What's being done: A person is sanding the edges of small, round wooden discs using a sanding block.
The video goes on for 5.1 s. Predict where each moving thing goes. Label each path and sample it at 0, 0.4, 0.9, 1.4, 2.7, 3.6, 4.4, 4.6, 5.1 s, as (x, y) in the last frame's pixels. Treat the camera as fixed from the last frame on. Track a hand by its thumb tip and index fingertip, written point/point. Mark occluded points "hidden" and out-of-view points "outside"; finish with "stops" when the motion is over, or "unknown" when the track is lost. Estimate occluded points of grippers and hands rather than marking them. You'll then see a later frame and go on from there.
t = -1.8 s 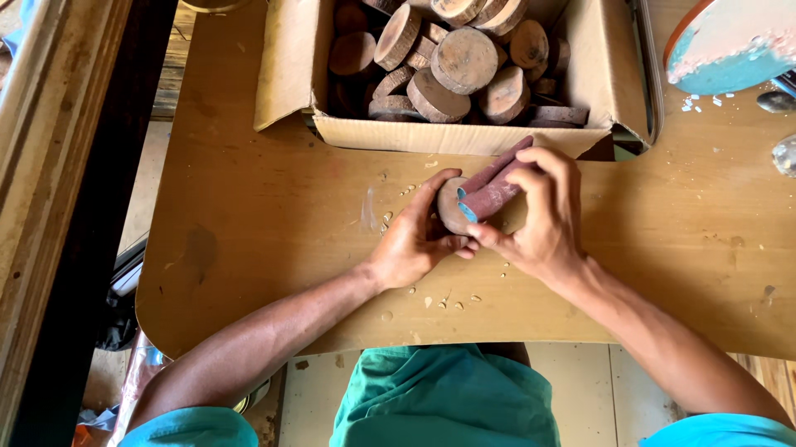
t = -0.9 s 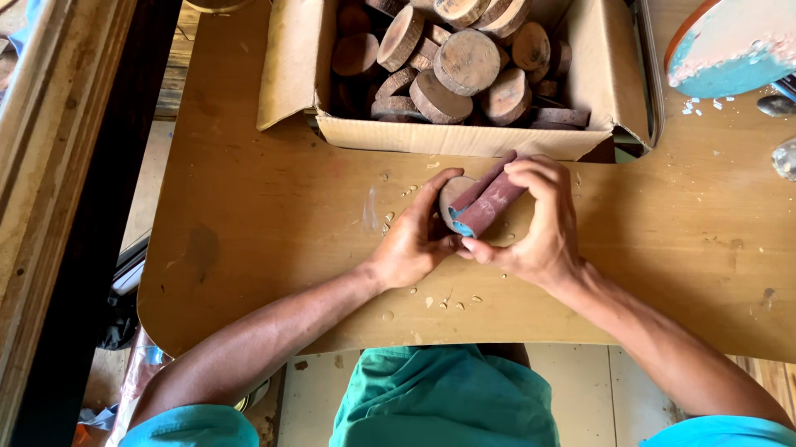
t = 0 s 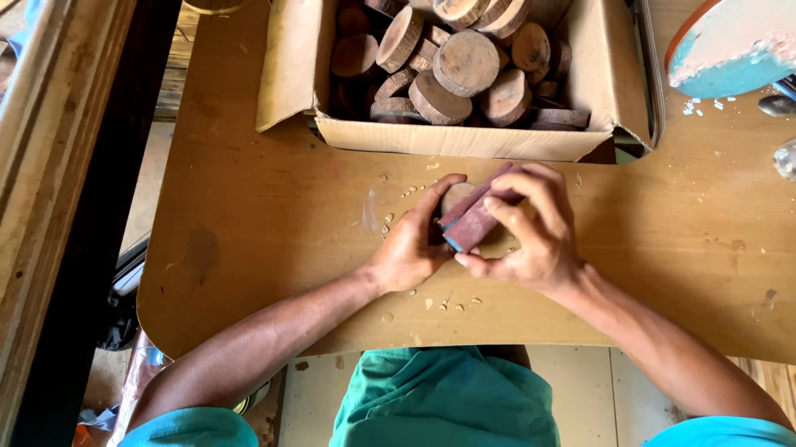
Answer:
maroon sandpaper block: (480, 210) (481, 207) (483, 190) (480, 202) (505, 173) (493, 192) (484, 207) (499, 193) (502, 194)
left hand: (458, 250)/(463, 179) (459, 247)/(460, 178) (464, 242)/(460, 173) (456, 241)/(453, 171) (463, 245)/(462, 179) (459, 240)/(455, 172) (457, 240)/(453, 163) (465, 238)/(455, 169) (462, 235)/(448, 164)
right hand: (455, 253)/(488, 203) (455, 249)/(487, 199) (458, 231)/(486, 168) (451, 244)/(494, 182) (473, 211)/(524, 158) (465, 230)/(507, 174) (460, 246)/(498, 187) (471, 235)/(514, 175) (472, 235)/(515, 177)

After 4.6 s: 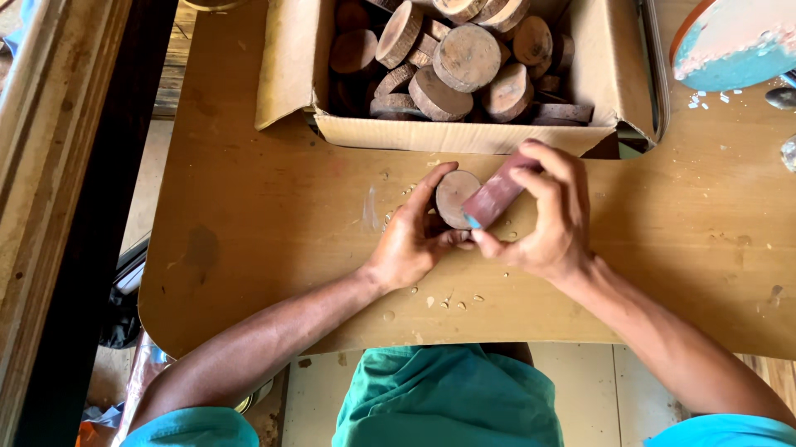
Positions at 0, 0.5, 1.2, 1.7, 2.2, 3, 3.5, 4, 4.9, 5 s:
round wooden disc: (459, 200) (455, 198) (456, 196) (456, 200) (460, 195) (463, 206) (468, 217) stops
maroon sandpaper block: (500, 191) (503, 192) (505, 187) (509, 190) (508, 188) (495, 218) (493, 192) (482, 202) (487, 200) (494, 189)
left hand: (466, 236)/(455, 166) (463, 233)/(448, 161) (463, 234)/(449, 163) (456, 233)/(451, 159) (456, 231)/(449, 160) (460, 243)/(461, 172) (469, 249)/(473, 182) (467, 254)/(475, 191) stops
right hand: (471, 233)/(515, 172) (473, 233)/(516, 175) (482, 231)/(518, 171) (484, 239)/(518, 175) (482, 239)/(516, 171) (480, 281)/(494, 208) (470, 241)/(501, 172) (460, 248)/(489, 184) (468, 251)/(492, 183) (474, 241)/(500, 175)

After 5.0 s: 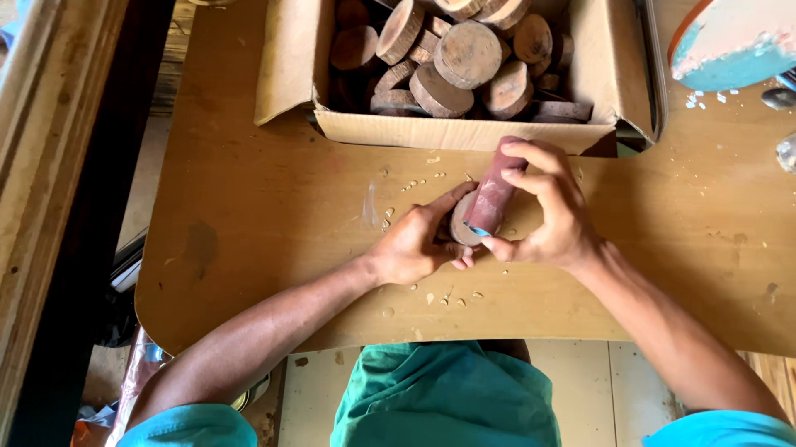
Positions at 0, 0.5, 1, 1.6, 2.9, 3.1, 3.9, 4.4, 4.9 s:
maroon sandpaper block: (496, 187) (489, 200) (482, 201) (498, 189) (504, 187) (509, 178) (509, 179) (513, 177) (500, 198)
left hand: (470, 251)/(481, 188) (472, 255)/(487, 191) (469, 255)/(484, 194) (470, 253)/(483, 190) (466, 246)/(469, 182) (468, 246)/(472, 183) (470, 246)/(472, 182) (468, 243)/(469, 177) (466, 244)/(467, 178)
right hand: (476, 239)/(503, 173) (473, 255)/(492, 189) (465, 253)/(486, 189) (485, 240)/(505, 176) (483, 230)/(512, 175) (483, 218)/(518, 166) (482, 223)/(520, 167) (490, 224)/(523, 166) (484, 247)/(506, 186)

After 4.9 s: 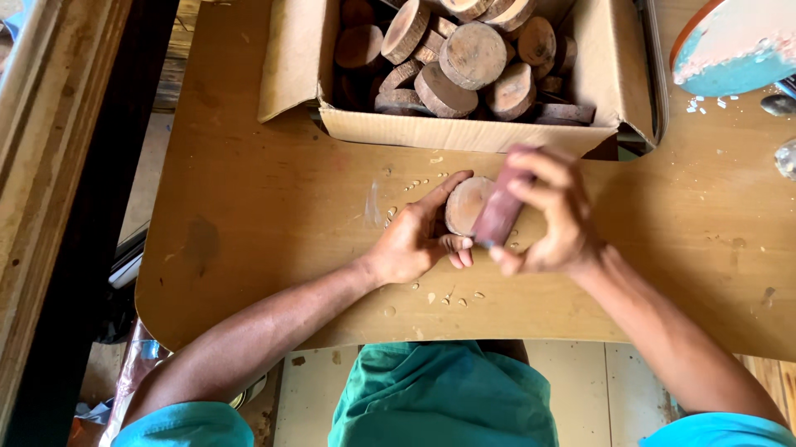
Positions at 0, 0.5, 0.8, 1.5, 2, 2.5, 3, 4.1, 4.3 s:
maroon sandpaper block: (504, 199) (497, 199) (497, 194) (523, 169) (502, 186) (490, 196) (494, 192) (506, 187) (485, 214)
right hand: (487, 247)/(509, 186) (480, 250)/(503, 186) (481, 245)/(504, 184) (494, 212)/(536, 156) (479, 230)/(514, 172) (467, 249)/(498, 184) (476, 239)/(502, 179) (490, 236)/(512, 178) (472, 263)/(490, 199)

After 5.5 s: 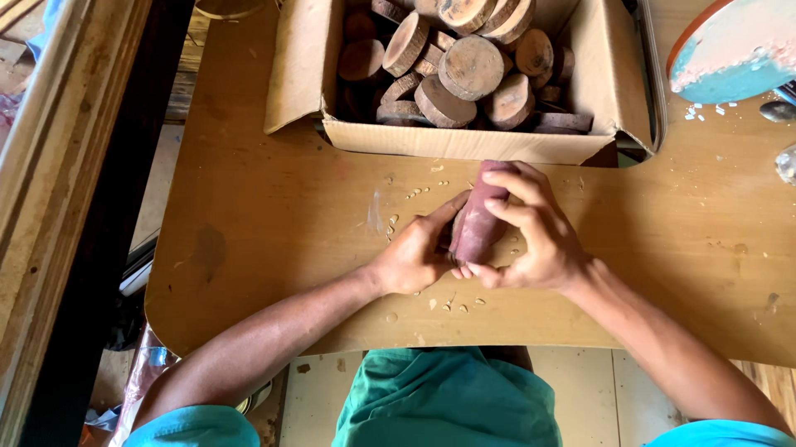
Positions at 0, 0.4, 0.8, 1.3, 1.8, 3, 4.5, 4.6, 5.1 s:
maroon sandpaper block: (481, 212) (484, 215) (489, 205) (489, 210) (489, 212) (490, 203) (524, 177) (505, 194) (489, 198)
right hand: (463, 263)/(486, 202) (472, 263)/(491, 200) (475, 257)/(495, 195) (472, 261)/(491, 198) (478, 267)/(491, 201) (469, 250)/(494, 191) (499, 219)/(533, 165) (485, 236)/(513, 181) (468, 242)/(499, 188)

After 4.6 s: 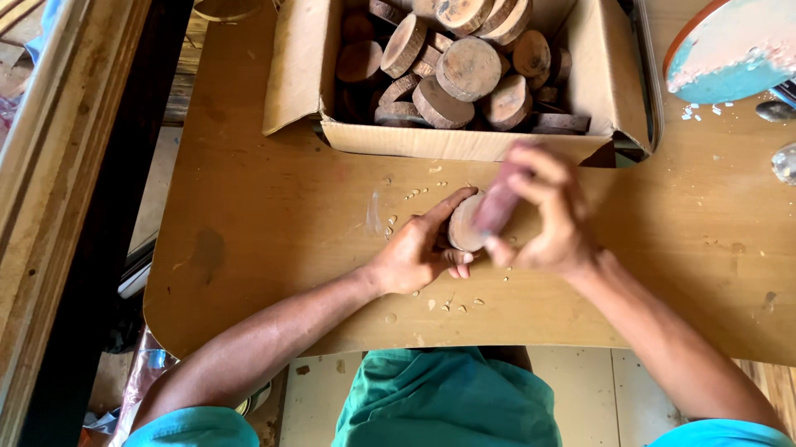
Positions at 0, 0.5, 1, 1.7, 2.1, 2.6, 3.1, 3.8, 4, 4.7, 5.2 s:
maroon sandpaper block: (502, 194) (487, 198) (485, 205) (485, 208) (498, 191) (494, 198) (485, 202) (507, 179) (493, 198) (514, 179) (515, 171)
right hand: (483, 236)/(510, 181) (466, 242)/(496, 188) (466, 257)/(491, 194) (471, 254)/(494, 195) (480, 237)/(507, 178) (476, 247)/(500, 185) (464, 244)/(493, 186) (483, 222)/(517, 166) (477, 243)/(503, 183) (494, 219)/(523, 167) (492, 215)/(530, 159)

